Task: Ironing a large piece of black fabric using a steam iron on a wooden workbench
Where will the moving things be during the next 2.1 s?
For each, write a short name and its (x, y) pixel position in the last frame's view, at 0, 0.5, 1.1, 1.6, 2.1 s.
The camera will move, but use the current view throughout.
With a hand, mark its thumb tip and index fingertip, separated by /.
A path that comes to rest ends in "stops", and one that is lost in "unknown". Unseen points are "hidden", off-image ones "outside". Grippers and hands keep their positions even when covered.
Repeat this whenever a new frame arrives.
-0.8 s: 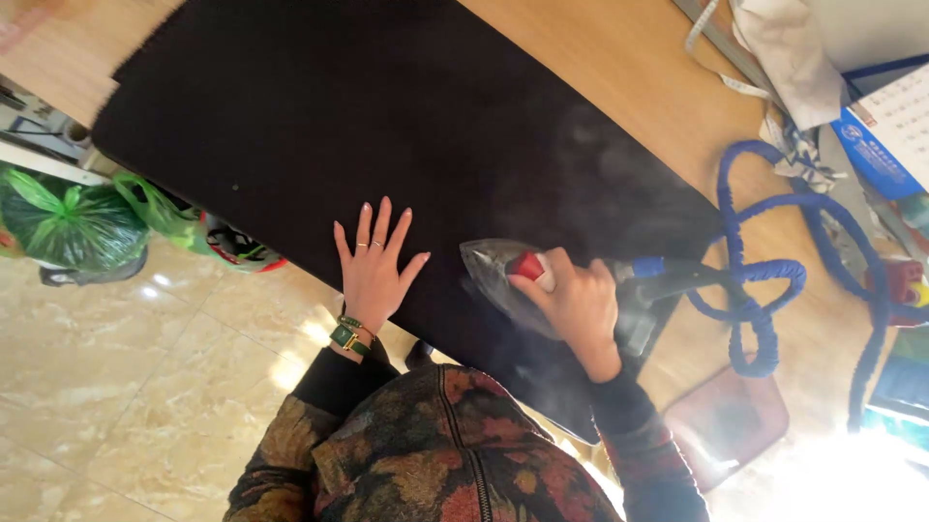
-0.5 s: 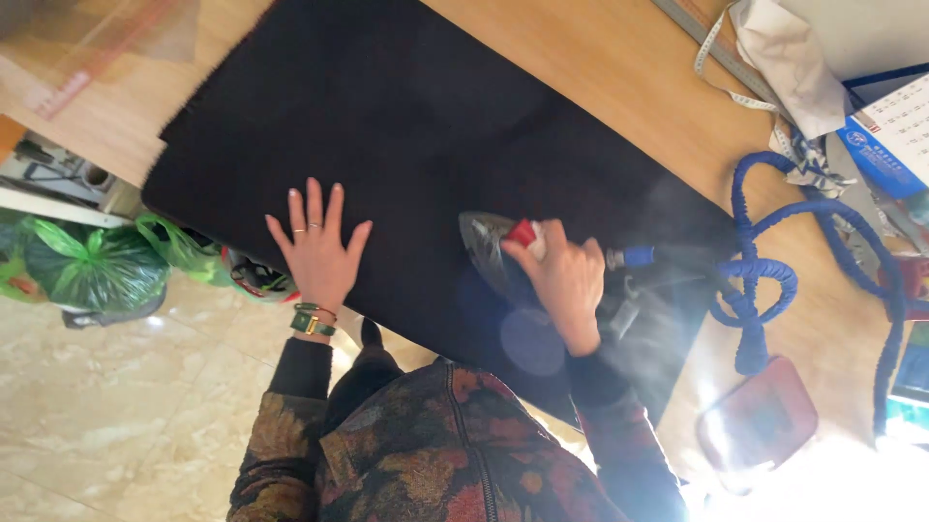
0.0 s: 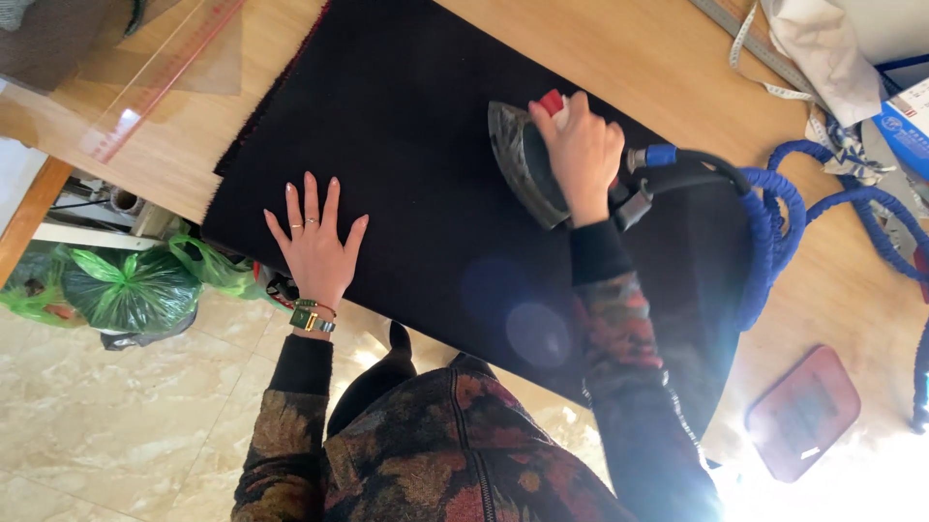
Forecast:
steam iron with blue hose: (555, 167) (547, 186) (547, 187) (538, 231) (537, 145)
right hand: (529, 110)/(571, 120) (522, 137)/(562, 146) (519, 146)/(561, 147) (504, 204)/(547, 206) (509, 92)/(553, 106)

